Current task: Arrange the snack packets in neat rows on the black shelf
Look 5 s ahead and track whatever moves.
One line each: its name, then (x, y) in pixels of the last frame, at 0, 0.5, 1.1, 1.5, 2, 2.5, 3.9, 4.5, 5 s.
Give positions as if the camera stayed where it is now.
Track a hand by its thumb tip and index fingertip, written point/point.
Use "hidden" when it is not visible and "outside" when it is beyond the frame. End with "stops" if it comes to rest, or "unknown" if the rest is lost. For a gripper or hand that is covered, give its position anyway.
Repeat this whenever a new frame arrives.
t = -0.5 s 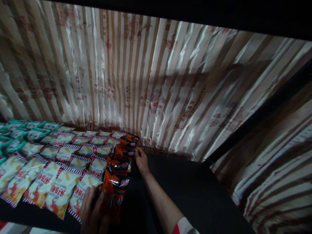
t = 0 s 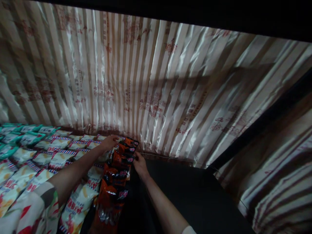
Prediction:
orange and black snack bag: (108, 209) (108, 209) (108, 209) (108, 209) (108, 209) (108, 209) (108, 208) (108, 202) (110, 199)
left hand: (118, 143)/(120, 142) (120, 143)/(125, 141) (116, 148)/(118, 150) (116, 152)/(119, 151) (113, 151)/(114, 150) (108, 162)/(110, 160) (99, 166)/(104, 157) outside/(102, 226) outside/(105, 229)
right hand: (131, 157)/(130, 154) (131, 155)/(130, 152) (134, 160)/(132, 157) (129, 157)/(130, 163) (135, 163)/(136, 158) (126, 171)/(125, 169) (119, 213)/(129, 196) (107, 219)/(119, 198) (108, 224)/(114, 206)

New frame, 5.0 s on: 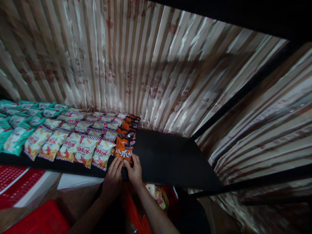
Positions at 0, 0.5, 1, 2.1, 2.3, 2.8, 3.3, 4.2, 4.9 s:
left hand: (120, 174)/(125, 163) (119, 174)/(123, 163) (113, 164)/(106, 155) (95, 154)/(85, 147) (83, 154)/(73, 147) (82, 149)/(76, 141) (83, 149)/(77, 142) (77, 156)/(73, 147) (134, 205)/(136, 192)
right hand: (126, 161)/(128, 153) (126, 160)/(130, 153) (128, 157)/(131, 149) (125, 164)/(132, 152) (100, 173)/(89, 164) (88, 158)/(83, 147) (89, 158)/(83, 147) (85, 168)/(81, 156) (138, 210)/(133, 196)

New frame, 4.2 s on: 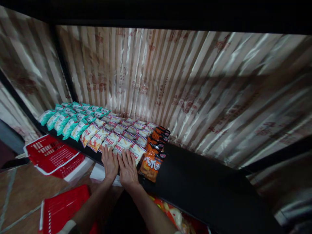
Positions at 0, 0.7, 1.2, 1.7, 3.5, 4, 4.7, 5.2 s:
left hand: (114, 154)/(112, 146) (159, 226)/(161, 212) outside/(156, 222) outside/(159, 231) outside/(150, 227) outside/(150, 218) outside/(164, 224) outside/(170, 214)
right hand: (119, 167)/(117, 155) outside/(159, 214) outside/(174, 227) outside/(176, 231) outside outside outside outside

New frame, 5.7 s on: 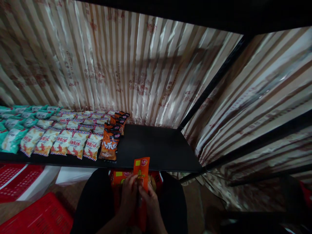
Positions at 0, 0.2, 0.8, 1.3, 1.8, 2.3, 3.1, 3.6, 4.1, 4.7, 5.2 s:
flat orange spicy strip packet: (141, 184) (140, 181) (134, 178) (132, 177) (134, 173) (135, 174) (137, 164) (138, 156) (138, 147) (137, 139) (137, 132)
left hand: (135, 182)/(137, 177) (135, 183)/(137, 177) (134, 183)/(134, 179) (130, 186)/(131, 182) (131, 171)/(133, 176) (133, 170)/(132, 174) (132, 164)/(131, 163) (131, 159)/(130, 154) (130, 153)/(128, 148) (133, 146)/(130, 140) (133, 140)/(130, 133)

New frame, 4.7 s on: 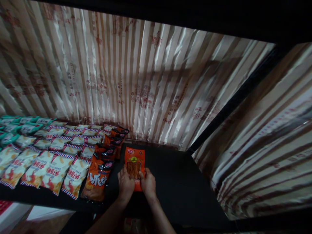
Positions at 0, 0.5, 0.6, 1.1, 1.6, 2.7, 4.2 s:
flat orange spicy strip packet: (134, 168) (134, 158) (134, 156) (134, 152) (133, 150) (133, 149) (131, 152)
left hand: (128, 176)/(126, 166) (130, 166)/(127, 156) (131, 165)/(128, 155) (133, 161)/(130, 153) (133, 159)/(132, 153) (133, 159)/(131, 152) outside/(132, 228)
right hand: (142, 172)/(141, 172) (142, 162)/(141, 161) (142, 160)/(141, 160) (141, 155)/(140, 155) (140, 153)/(140, 153) (140, 157)/(142, 152) outside/(125, 224)

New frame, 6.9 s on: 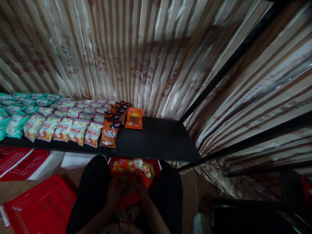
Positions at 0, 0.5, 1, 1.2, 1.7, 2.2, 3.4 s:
flat orange spicy strip packet: hidden (127, 190) (127, 191) (127, 191) (131, 190) (134, 185) (135, 180)

